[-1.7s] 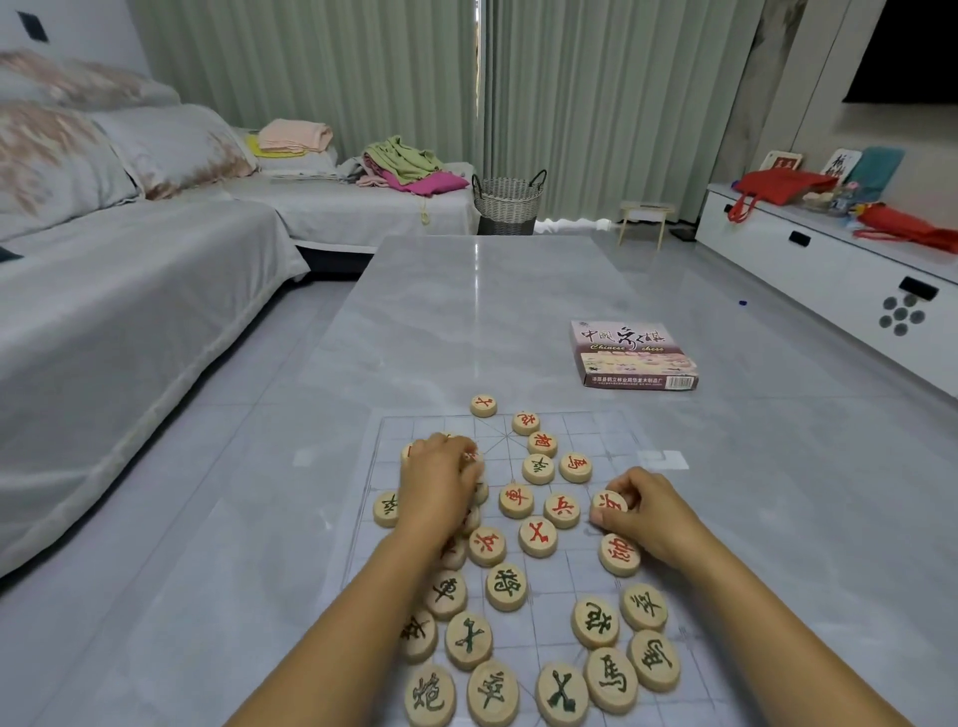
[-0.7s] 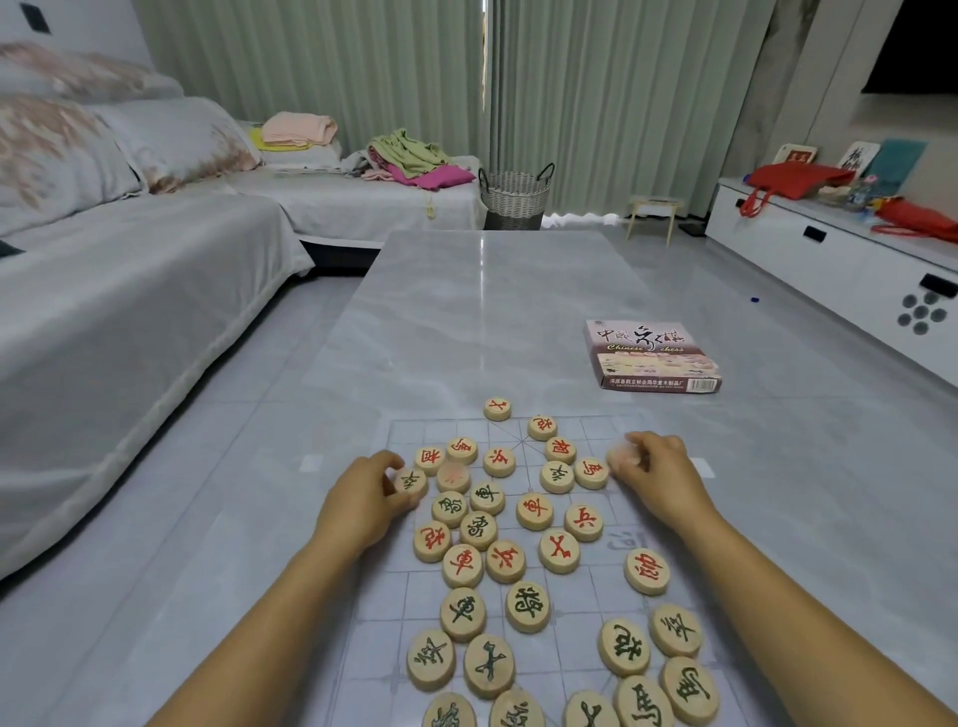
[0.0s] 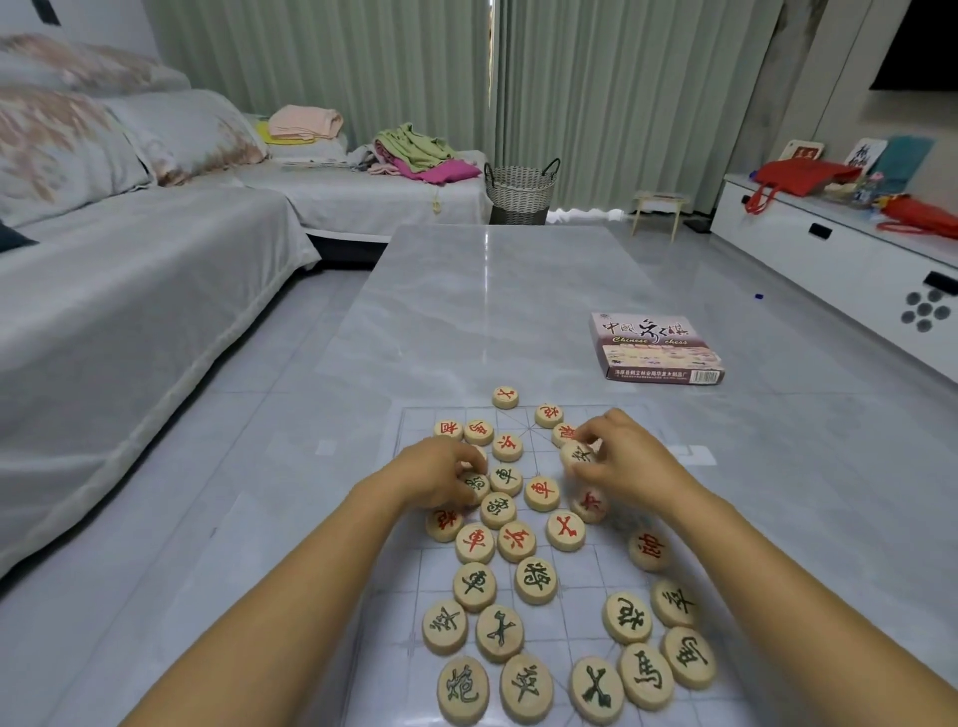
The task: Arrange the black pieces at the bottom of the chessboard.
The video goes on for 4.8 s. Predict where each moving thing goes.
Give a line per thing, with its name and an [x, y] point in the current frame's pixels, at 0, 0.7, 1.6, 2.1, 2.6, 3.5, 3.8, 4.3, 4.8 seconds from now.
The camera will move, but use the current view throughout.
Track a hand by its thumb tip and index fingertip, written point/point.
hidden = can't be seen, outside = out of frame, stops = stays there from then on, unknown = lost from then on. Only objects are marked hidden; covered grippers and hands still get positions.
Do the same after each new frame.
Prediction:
black general piece: [536, 579] [536, 579] [536, 579] [536, 579] [536, 579] [536, 579] [523, 574] outside outside
black elephant piece: [473, 486] [421, 585] stops
black elephant piece: [497, 510] [497, 510] [497, 510] [497, 510] [481, 526] [684, 583] [699, 587] stops
black chariot piece: [506, 480] [506, 480] [540, 470] [547, 627] stops
black soldier piece: [425, 460] [429, 456] [361, 559] [391, 651] [387, 658] [394, 662] stops
black soldier piece: [578, 456] [570, 592] stops
left hand: [478, 493]/[487, 466] [418, 554]/[416, 530] [381, 574]/[382, 561] [414, 654]/[393, 596] [399, 676]/[395, 606] [405, 686]/[398, 615] [413, 697]/[406, 629] [412, 687]/[400, 627] [412, 680]/[394, 624]
right hand: [564, 458]/[568, 432] [541, 603]/[565, 567] [529, 477]/[552, 479] [534, 628]/[547, 596] [480, 504]/[496, 500] [652, 575]/[637, 542] [510, 582]/[511, 542] outside outside/[583, 717]

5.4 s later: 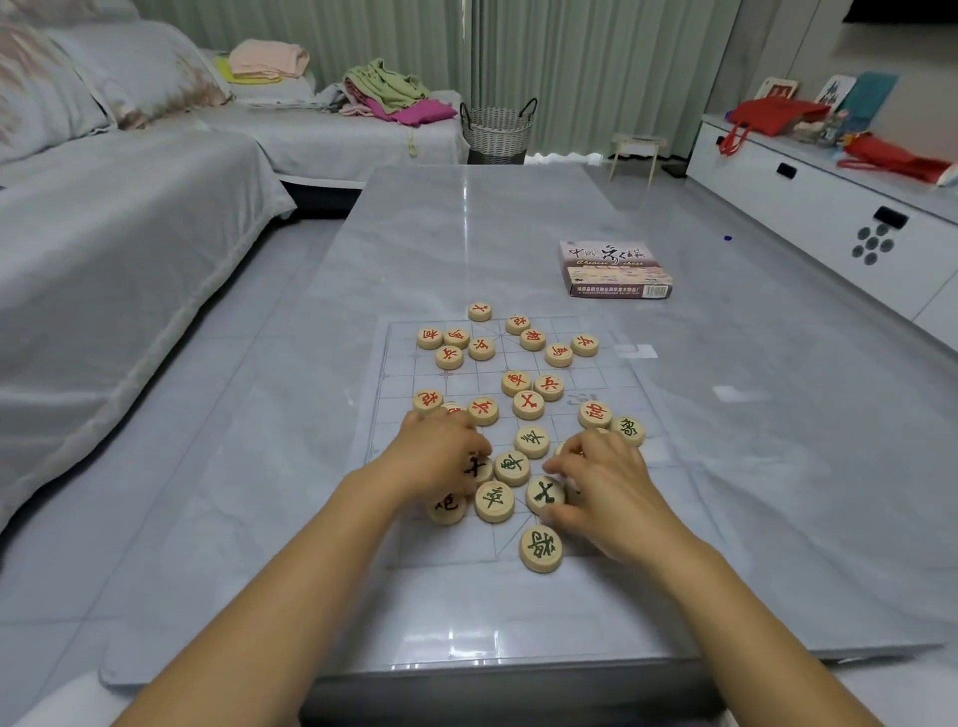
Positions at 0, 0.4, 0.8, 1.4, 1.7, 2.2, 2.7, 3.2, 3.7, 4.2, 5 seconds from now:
black advisor piece: [476, 466] [449, 490] [479, 559] [485, 550] stops
black advisor piece: [545, 495] [608, 515] [608, 561] [588, 544] stops
black chariot piece: [512, 466] [512, 466] [512, 466] [512, 466] [512, 466] [512, 466] [512, 466] [512, 466] [482, 444] [475, 451] [475, 451]
left hand: [479, 469]/[493, 437] [473, 489]/[472, 465] [496, 579]/[477, 511] [503, 573]/[488, 510] [506, 577]/[490, 507] [503, 564]/[491, 509] [506, 568]/[487, 503] [497, 470]/[497, 442] [498, 453]/[482, 419] [392, 461]/[391, 444] [407, 488]/[397, 444]
right hand: [532, 495]/[535, 448] [593, 528]/[577, 473] [574, 570]/[606, 530] [569, 559]/[574, 513] [577, 561]/[578, 505] [581, 564]/[577, 512] [578, 563]/[577, 511] [636, 472]/[634, 450] [622, 491]/[617, 447] [617, 492]/[626, 458] [613, 493]/[623, 457]

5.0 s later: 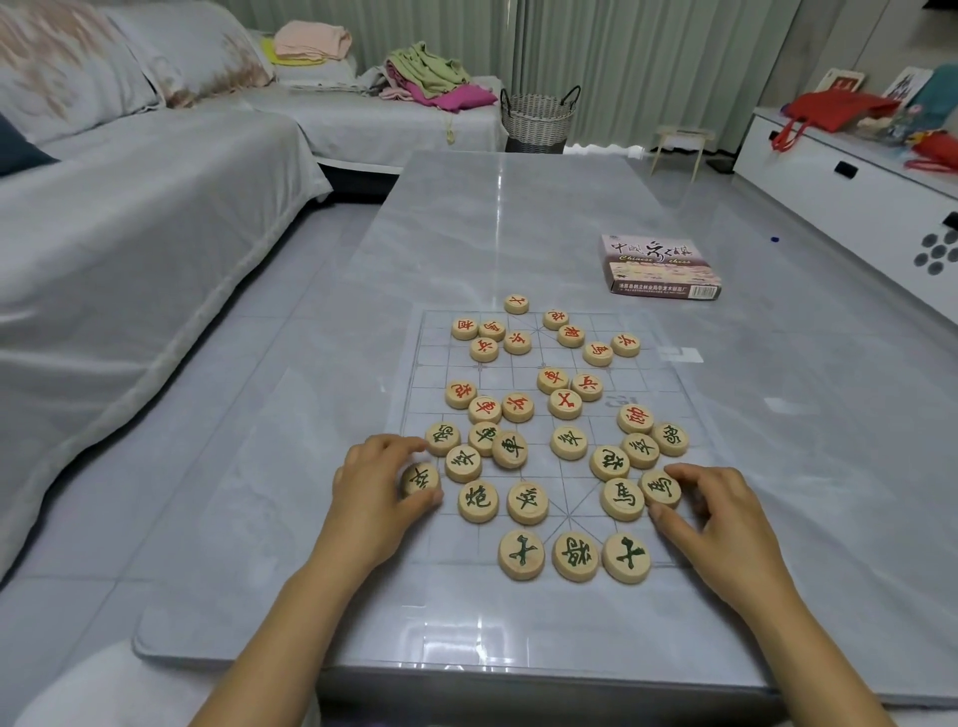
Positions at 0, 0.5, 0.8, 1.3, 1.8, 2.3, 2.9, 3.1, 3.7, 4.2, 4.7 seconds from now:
black elephant piece: [443, 438] [443, 438] [424, 425] [449, 546] [449, 549] [470, 550] stops
black elephant piece: [671, 438] [671, 438] [671, 438] [670, 438] [713, 542] [691, 557] [676, 557] stops
black horse piece: [660, 489] [660, 487] [661, 486] [661, 489] [661, 489] [661, 489] [661, 489] [661, 489] [661, 489] [686, 495] [718, 523]
left hand: [438, 482]/[429, 436] [437, 446]/[438, 397] [434, 429]/[426, 402] [468, 581]/[452, 505] [455, 580]/[451, 519] [488, 582]/[476, 524] [480, 583]/[471, 524] [485, 577]/[471, 522] [486, 589]/[472, 514] [472, 557]/[457, 519] [432, 475]/[432, 456]
right hand: [652, 503]/[664, 466] [653, 503]/[665, 467] [652, 500]/[662, 463] [673, 445]/[675, 408] [676, 544]/[725, 539] [658, 572]/[701, 551] [661, 583]/[665, 538] [659, 581]/[659, 531] [672, 555]/[674, 507] [675, 508]/[666, 471] [704, 537]/[696, 498]

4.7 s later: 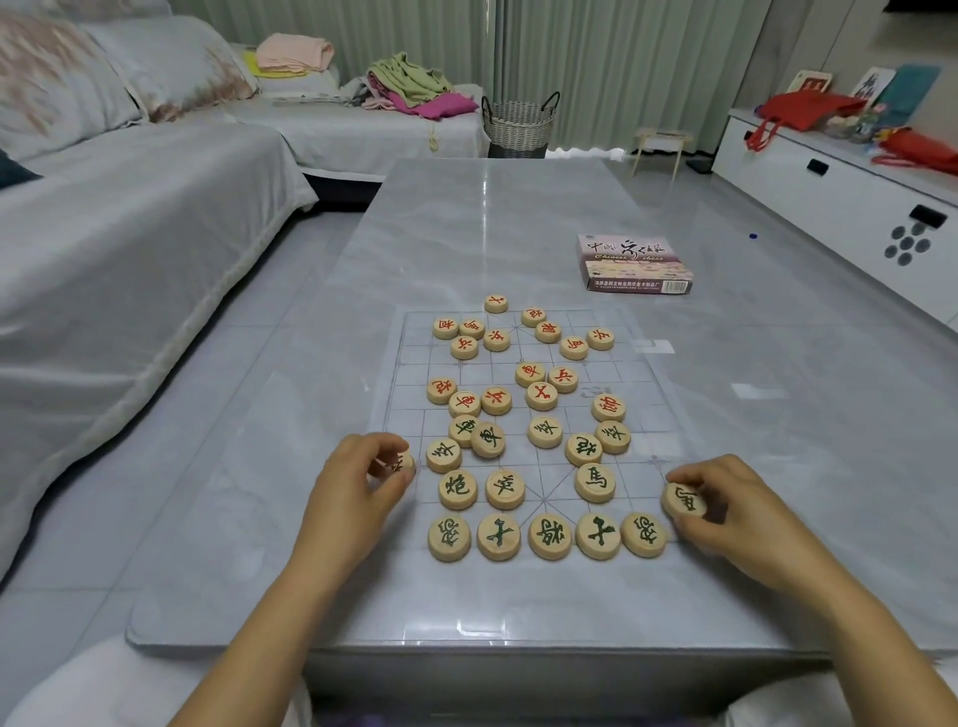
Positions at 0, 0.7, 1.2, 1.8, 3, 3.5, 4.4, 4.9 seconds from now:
black horse piece: [684, 501] [691, 526] stops
left hand: [412, 466]/[412, 447] [464, 441]/[476, 405] [469, 439]/[463, 408] [465, 434]/[451, 407] [454, 493]/[463, 460] [398, 435]/[403, 426] [393, 475]/[390, 439] [385, 478]/[385, 447]
right hand: [672, 515]/[664, 478] [671, 547]/[676, 511] [688, 558]/[677, 509] [683, 554]/[684, 519] [674, 557]/[680, 517] [674, 553]/[680, 515] [689, 530]/[678, 504] [689, 527]/[678, 502]

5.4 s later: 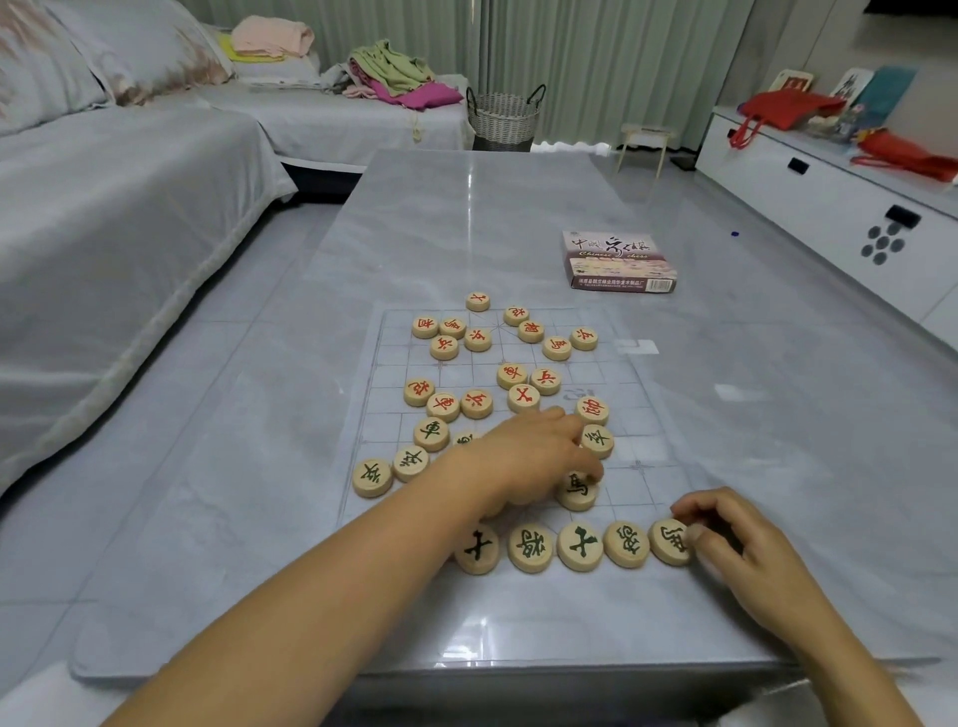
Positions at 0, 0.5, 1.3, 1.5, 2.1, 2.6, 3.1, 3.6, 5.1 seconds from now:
black horse piece: [578, 489] [578, 492] [367, 557] stops
black chariot piece: [431, 433] [431, 433] [431, 433] [431, 433] [431, 433] [433, 417] [323, 557] stops
left hand: [560, 461]/[606, 454] [567, 479]/[603, 459] [375, 589]/[373, 517] [385, 583]/[378, 520] [363, 512]/[362, 489] [443, 422]/[437, 388] [347, 581]/[342, 531] [337, 590]/[332, 529] [329, 582]/[322, 534]
right hand: [683, 529]/[670, 510] [681, 524]/[670, 506] [678, 534]/[661, 516] [677, 534]/[662, 517] [680, 534]/[665, 516] [692, 524]/[676, 509] [628, 451]/[611, 438] [587, 454]/[592, 422] [517, 403]/[512, 390]

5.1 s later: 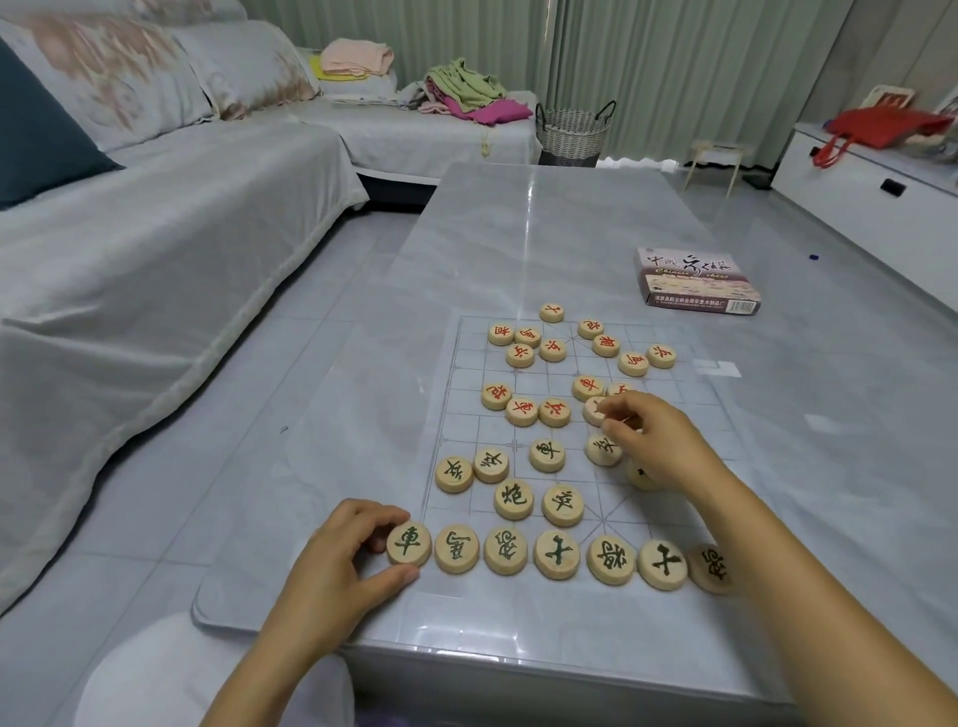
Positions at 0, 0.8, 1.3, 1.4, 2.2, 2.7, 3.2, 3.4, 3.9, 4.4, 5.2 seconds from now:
black chariot piece: [548, 454] [707, 419] [804, 543] [800, 545] [819, 571] [818, 576] stops
black cannon piece: [513, 499] [513, 499] [513, 499] [513, 499] [513, 499] [513, 499] [513, 499] [513, 499] [513, 499] [515, 498] [506, 427]
black cannon piece: [642, 475] [642, 475] [642, 475] [642, 475] [642, 475] [642, 475] [642, 475] [642, 475] [642, 475] [644, 473] [727, 478]
left hand: [413, 568]/[412, 521] [415, 569]/[414, 526] [423, 575]/[415, 524] [419, 570]/[416, 524] [418, 582]/[416, 504] [413, 569]/[424, 511] [418, 573]/[414, 510] [414, 569]/[413, 509] [419, 573]/[415, 505] [528, 510]/[526, 461] [498, 441]/[499, 397]
right hand: [599, 414]/[592, 402] [696, 430]/[676, 397] [772, 561]/[768, 495] [773, 550]/[784, 515] [794, 598]/[804, 550] [801, 600]/[800, 552] [806, 608]/[795, 550] [811, 610]/[796, 551] [809, 582]/[803, 542] [625, 473]/[633, 434] [716, 486]/[702, 457]

